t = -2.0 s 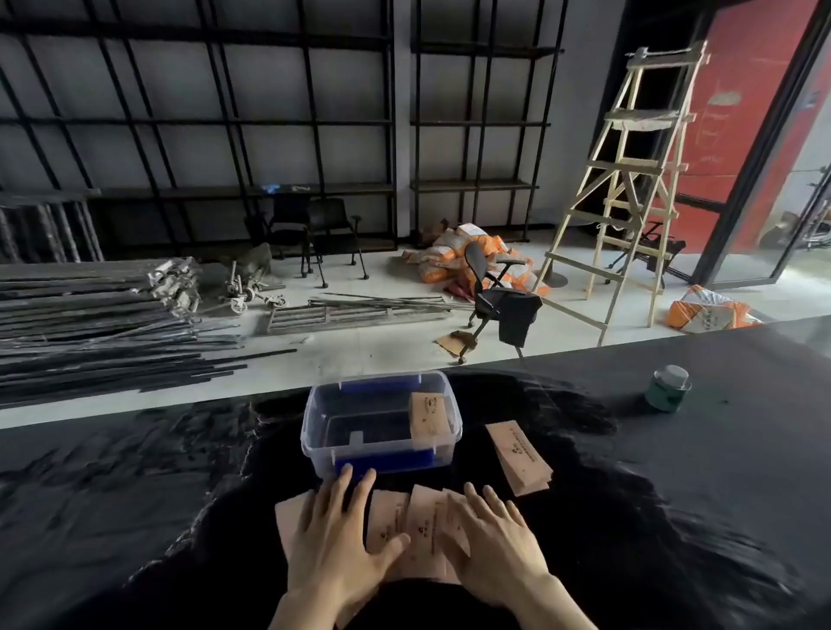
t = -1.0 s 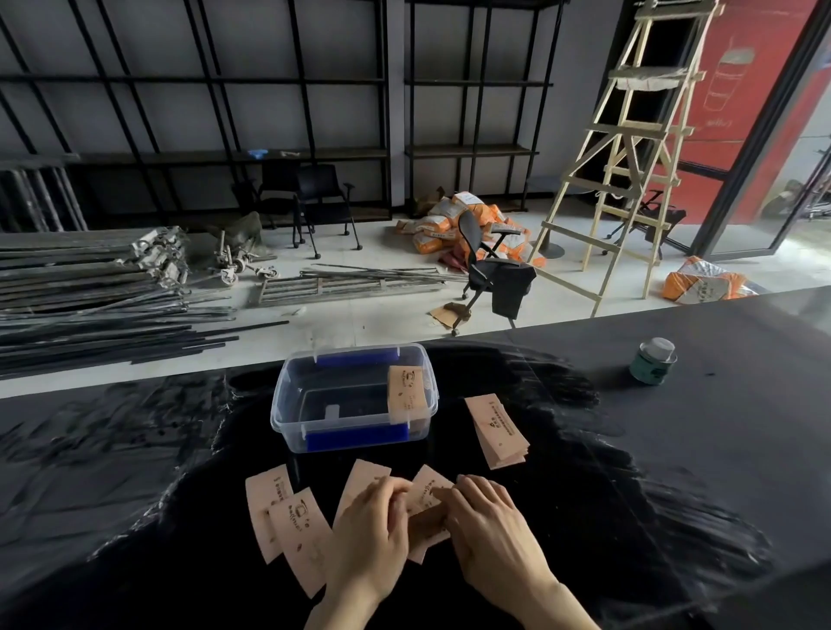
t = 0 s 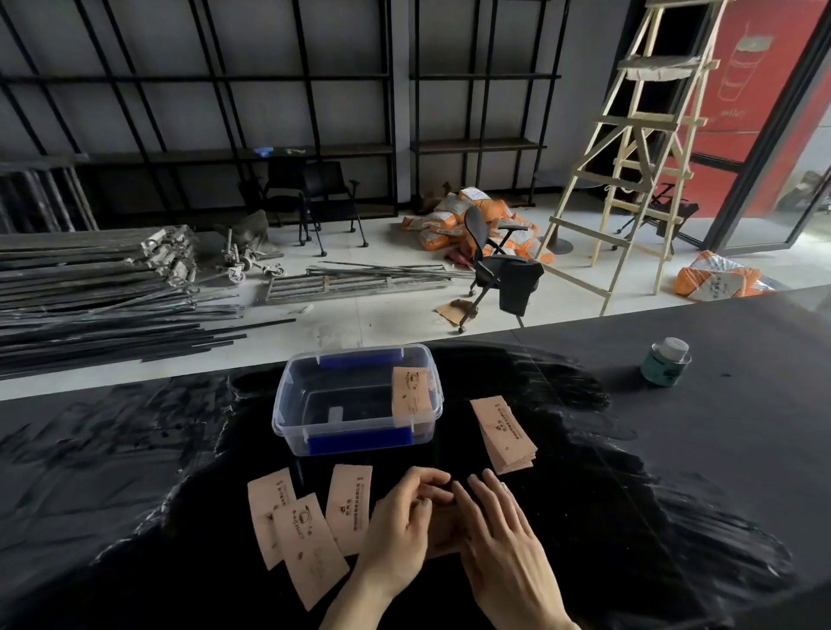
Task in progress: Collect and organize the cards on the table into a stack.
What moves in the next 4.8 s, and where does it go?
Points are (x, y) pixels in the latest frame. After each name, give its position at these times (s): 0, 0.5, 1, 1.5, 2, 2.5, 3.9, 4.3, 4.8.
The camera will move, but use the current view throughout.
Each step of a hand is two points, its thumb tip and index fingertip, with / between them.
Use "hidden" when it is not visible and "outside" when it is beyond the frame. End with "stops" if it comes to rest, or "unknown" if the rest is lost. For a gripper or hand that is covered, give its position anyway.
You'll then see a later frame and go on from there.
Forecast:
stack of tan cards: (443, 530) (399, 532) (414, 518) (399, 520) (398, 501) (379, 513) (406, 493) (402, 486) (461, 456)
tan printed card: (270, 512) (270, 512) (270, 512) (270, 512) (270, 512) (278, 490) hidden hidden hidden
tan printed card: (309, 549) (304, 512) hidden hidden hidden hidden hidden hidden hidden
left hand: (429, 495)/(451, 482) (336, 522)/(288, 477) (403, 496)/(407, 462) (365, 527)/(352, 474) (380, 496)/(405, 475) (321, 508)/(268, 483) (395, 487)/(400, 479) (406, 498)/(417, 455) (456, 461)/(445, 445)
right hand: (462, 543)/(459, 487) (429, 540)/(427, 505) (420, 542)/(433, 466) (414, 526)/(417, 507) (403, 522)/(403, 448) (395, 516)/(402, 473) (395, 515)/(407, 476) (399, 514)/(406, 473) (470, 464)/(477, 440)

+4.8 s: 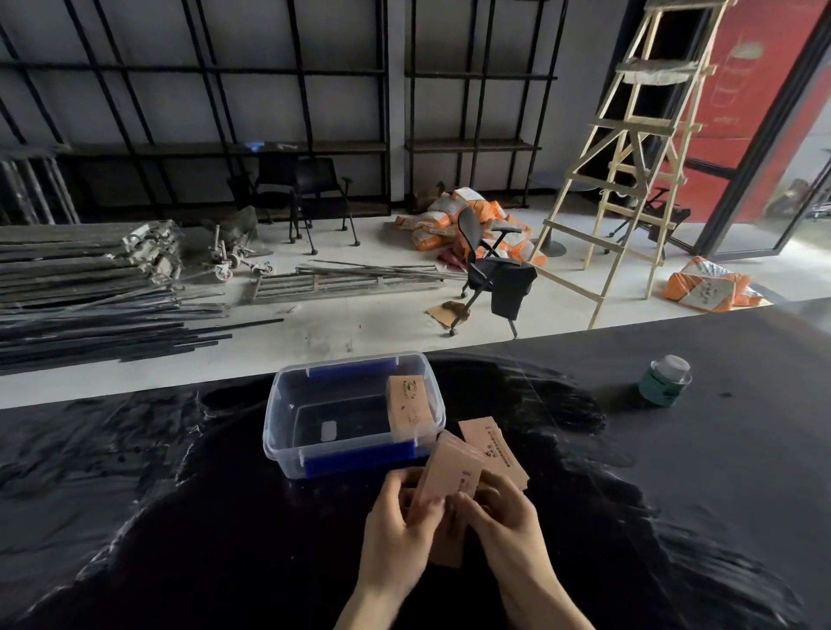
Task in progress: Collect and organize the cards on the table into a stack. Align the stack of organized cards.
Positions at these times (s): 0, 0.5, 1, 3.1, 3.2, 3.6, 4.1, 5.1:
stack of tan cards: (445, 491) (489, 449) (494, 464) (395, 519) (387, 520) (335, 552) (344, 530) (337, 515)
left hand: (440, 497)/(429, 478) (491, 461)/(473, 447) (498, 474)/(472, 461) unknown
right hand: (455, 501)/(463, 473) (508, 441)/(499, 433) (506, 465)/(514, 443) (435, 487)/(398, 501) (431, 484)/(391, 500) (367, 482)/(354, 492) (384, 481)/(367, 508) (376, 479)/(363, 501)

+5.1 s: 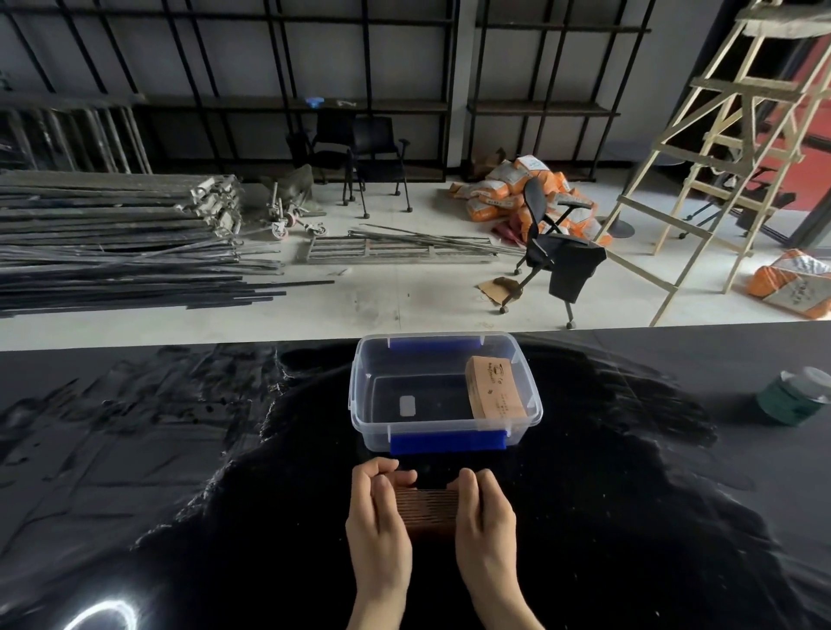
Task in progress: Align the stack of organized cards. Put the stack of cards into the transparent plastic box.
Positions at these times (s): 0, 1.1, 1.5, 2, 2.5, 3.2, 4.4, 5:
stack of tan cards: (427, 508) (431, 517) (413, 437) (407, 410) (366, 422) (402, 417) (440, 457) (439, 458)
clear plastic box with blue clips: (444, 392) (444, 392) (444, 392) (444, 392) (434, 405) (420, 463) (416, 457) (416, 457)
left hand: (379, 478)/(398, 467) (427, 536)/(443, 483) (410, 446)/(398, 426) (414, 416)/(403, 403) (370, 420)/(359, 408) (409, 415)/(396, 408) (451, 447)/(420, 450) (449, 453)/(424, 441)
right hand: (465, 475)/(452, 496) (453, 478)/(445, 500) (426, 468)/(432, 428) (416, 435)/(418, 407) (415, 475)/(420, 419) (464, 467)/(464, 431) (532, 461)/(544, 421) (531, 461)/(544, 422)

